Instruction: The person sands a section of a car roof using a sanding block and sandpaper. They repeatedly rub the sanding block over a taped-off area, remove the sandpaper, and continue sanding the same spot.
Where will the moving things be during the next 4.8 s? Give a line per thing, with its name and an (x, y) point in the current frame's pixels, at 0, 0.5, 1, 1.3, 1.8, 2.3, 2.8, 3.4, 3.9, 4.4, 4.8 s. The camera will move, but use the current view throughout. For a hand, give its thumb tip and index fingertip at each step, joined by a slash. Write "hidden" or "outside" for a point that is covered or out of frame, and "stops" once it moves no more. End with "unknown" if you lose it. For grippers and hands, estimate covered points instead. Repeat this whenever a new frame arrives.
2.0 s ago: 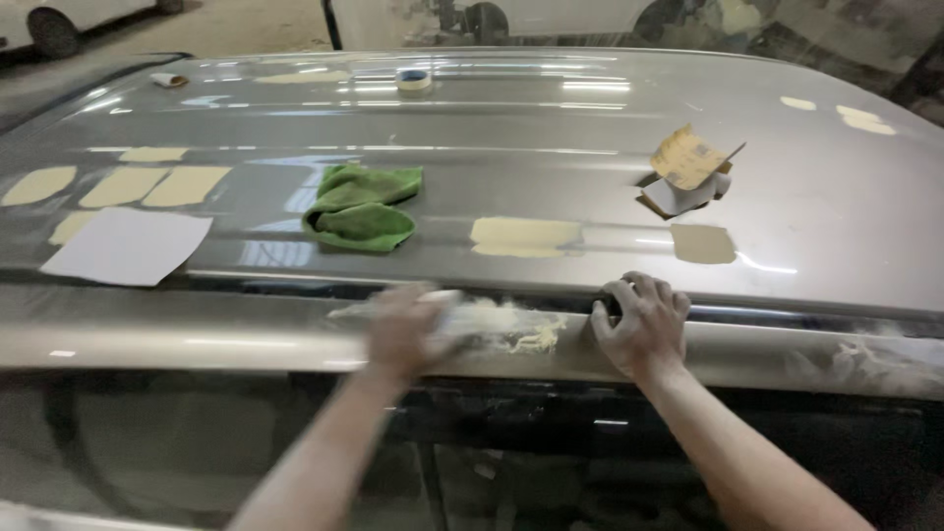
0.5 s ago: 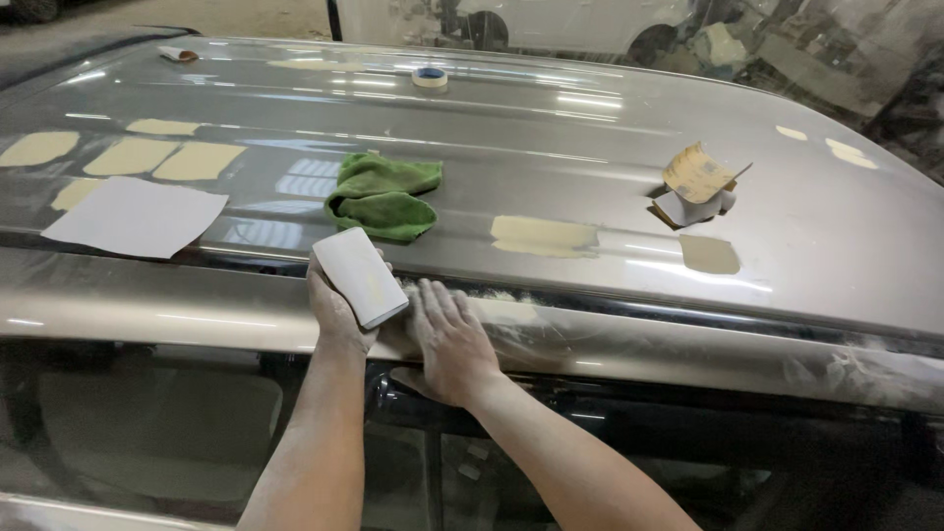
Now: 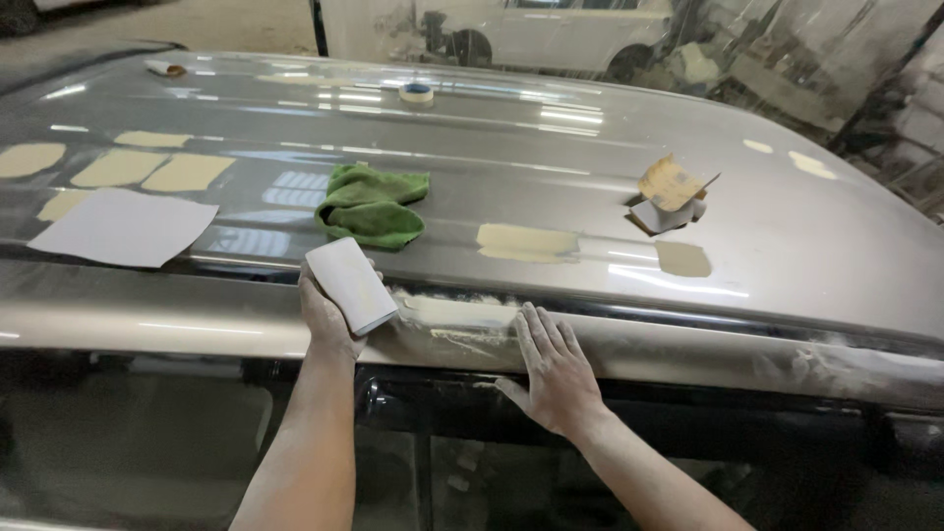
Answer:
sanding block wrapped in white sandpaper: (351, 286) (458, 289) (474, 298) (493, 301) (491, 303) (436, 293) (411, 305) (420, 332) (424, 335) (420, 325) (423, 343)
left hand: (304, 258)/(350, 245) (431, 264)/(447, 273) (455, 314)/(455, 310) (456, 288)/(438, 319) (374, 265)/(361, 275) (360, 274)/(348, 290) (348, 283)/(339, 299) (341, 283)/(334, 298) (337, 289)/(331, 304) (326, 290)/(318, 306) (315, 282)/(307, 298)
right hand: (496, 380)/(522, 312) (466, 334)/(464, 269) (463, 324)/(485, 277) (487, 327)/(492, 279) (480, 325)/(483, 283) (416, 307)/(420, 281) (390, 318)/(400, 296) (389, 338)/(396, 313) (393, 350)/(397, 322) (394, 341)/(402, 317) (397, 356)/(402, 337)

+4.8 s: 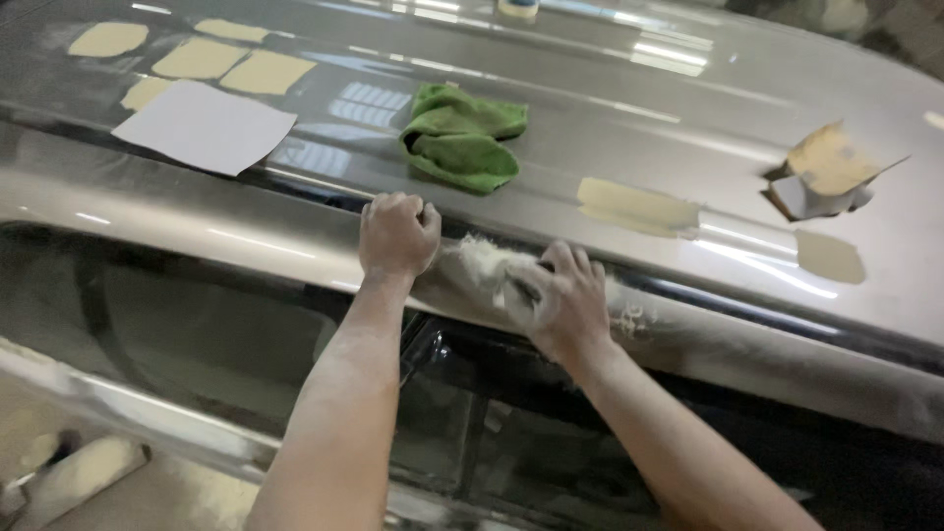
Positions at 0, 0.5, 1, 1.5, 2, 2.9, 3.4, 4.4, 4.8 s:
sanding block wrapped in white sandpaper: (533, 286) (557, 294) (552, 298) (541, 291) (552, 294) (602, 307) (596, 312) (485, 281) (466, 284)
left hand: (429, 201)/(418, 218) (423, 201)/(411, 220) (417, 207)/(404, 225) (413, 208)/(403, 227) (416, 211)/(405, 227) (412, 211)/(399, 229) (406, 213)/(393, 232) (397, 210)/(386, 227) (390, 208)/(379, 226)
right hand: (504, 295)/(510, 275) (532, 298)/(534, 286) (534, 299)/(533, 288) (519, 298)/(538, 258) (527, 299)/(542, 273) (570, 305)/(589, 280) (565, 313)/(583, 296) (458, 291)/(474, 251) (442, 298)/(458, 267)

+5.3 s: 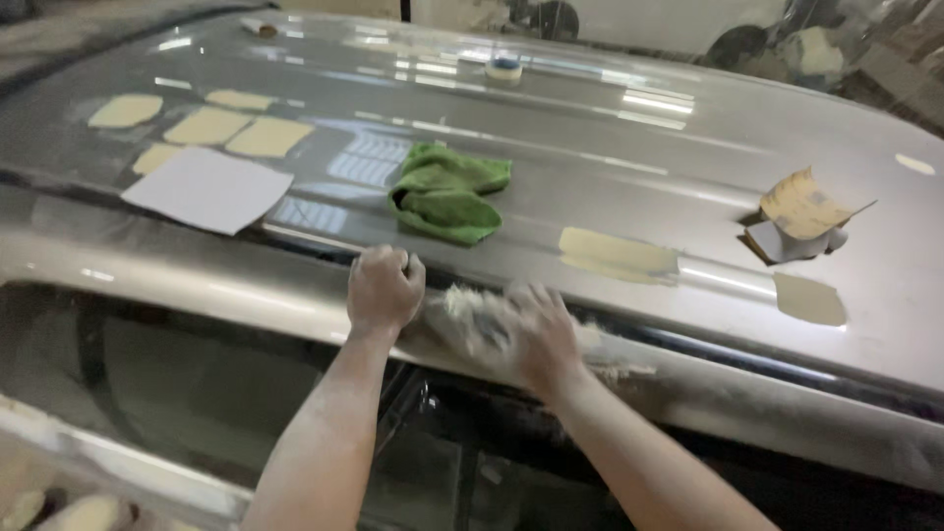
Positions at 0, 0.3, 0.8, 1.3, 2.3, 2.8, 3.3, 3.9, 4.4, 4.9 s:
sanding block wrapped in white sandpaper: (501, 327) (514, 345) (550, 354) (558, 338) (683, 387) (729, 393) (726, 398) (722, 396) (727, 396) (695, 366)
left hand: (416, 256)/(406, 272) (414, 254)/(405, 271) (415, 255)/(404, 272) (415, 254)/(404, 272) (437, 286)/(418, 269) (637, 405)/(587, 331) (523, 372)/(495, 310) (645, 419)/(618, 337) (506, 369)/(497, 303) (435, 284)/(415, 283)
right hand: (475, 333)/(487, 303) (485, 346)/(497, 311) (522, 355)/(533, 323) (534, 333)/(545, 307) (655, 347)/(651, 349) (771, 346)/(714, 338) (768, 349)/(712, 346) (769, 350)/(715, 346) (769, 345)/(711, 342) (673, 338)/(661, 316)

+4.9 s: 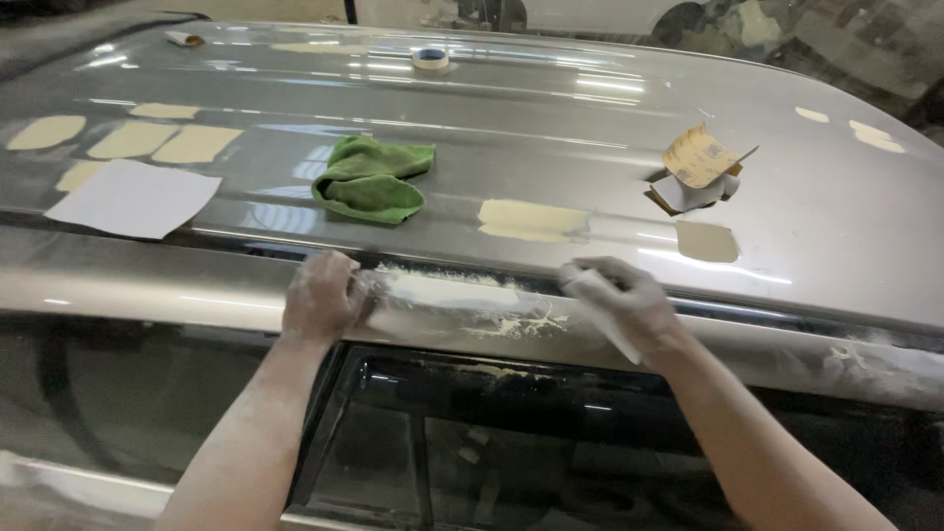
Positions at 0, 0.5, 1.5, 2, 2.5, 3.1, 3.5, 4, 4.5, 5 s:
sanding block wrapped in white sandpaper: (606, 311) (517, 307) (427, 306) (429, 302) (432, 297) (496, 307) (400, 285) stops
left hand: (369, 269)/(351, 271) (349, 249)/(338, 261) (237, 310)/(237, 330) (163, 352)/(169, 373) (284, 260)/(282, 280) (356, 262)/(348, 265) stops
right hand: (580, 288)/(577, 271) (497, 333)/(501, 284) (411, 334)/(418, 282) (409, 326)/(414, 273) (406, 328)/(418, 273) (471, 324)/(474, 291) (386, 299)/(392, 263) (380, 298)/(383, 260) stops

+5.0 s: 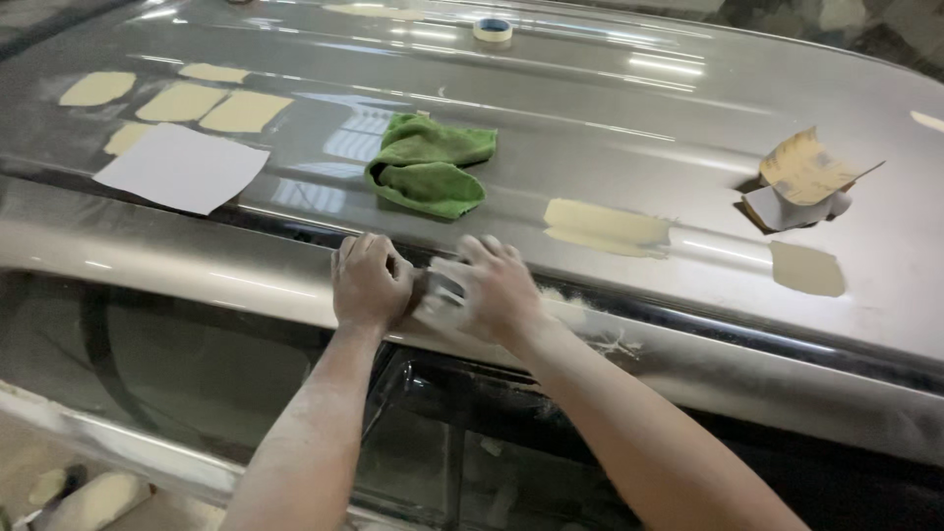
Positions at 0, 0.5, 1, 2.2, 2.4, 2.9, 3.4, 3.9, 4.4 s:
sanding block wrapped in white sandpaper: (448, 288) (444, 281) (448, 280) (576, 333) (552, 294) (595, 315) (618, 331) (576, 297) (547, 283)
right hand: (426, 299)/(440, 259) (426, 294)/(438, 257) (432, 294)/(444, 256) (540, 336)/(556, 290) (534, 319)/(558, 275) (557, 326)/(582, 287) (575, 332)/(599, 294) (561, 315)/(580, 282) (521, 310)/(542, 268)

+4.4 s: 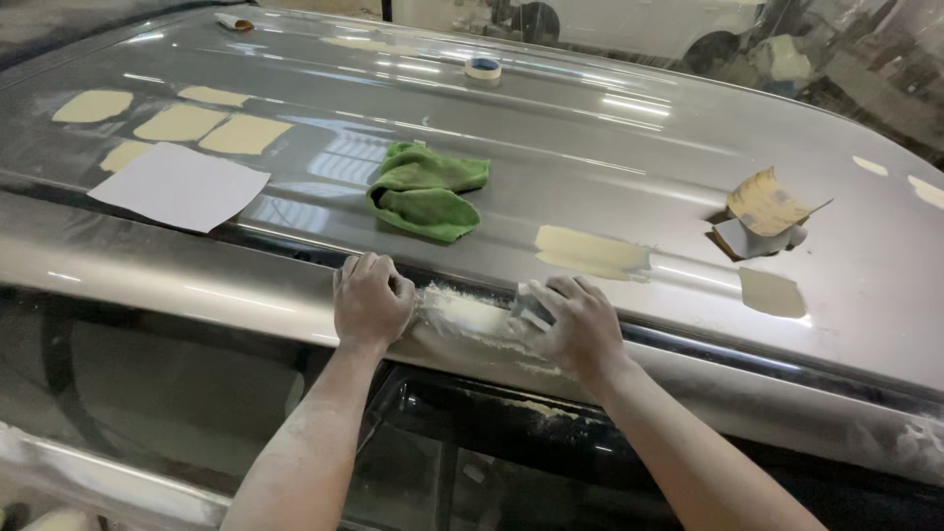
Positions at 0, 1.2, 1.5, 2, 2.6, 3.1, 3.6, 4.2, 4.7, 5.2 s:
sanding block wrapped in white sandpaper: (538, 310) (452, 292) (452, 304) (443, 288) (478, 329) (498, 352) (512, 339) (517, 303) (555, 332) (448, 303)
right hand: (514, 335)/(534, 295) (438, 312)/(454, 273) (434, 318)/(446, 284) (433, 308)/(447, 271) (452, 341)/(466, 304) (471, 353)/(480, 321) (482, 345)/(495, 305) (502, 323)/(517, 283) (528, 340)/(542, 305) (433, 322)/(448, 282)

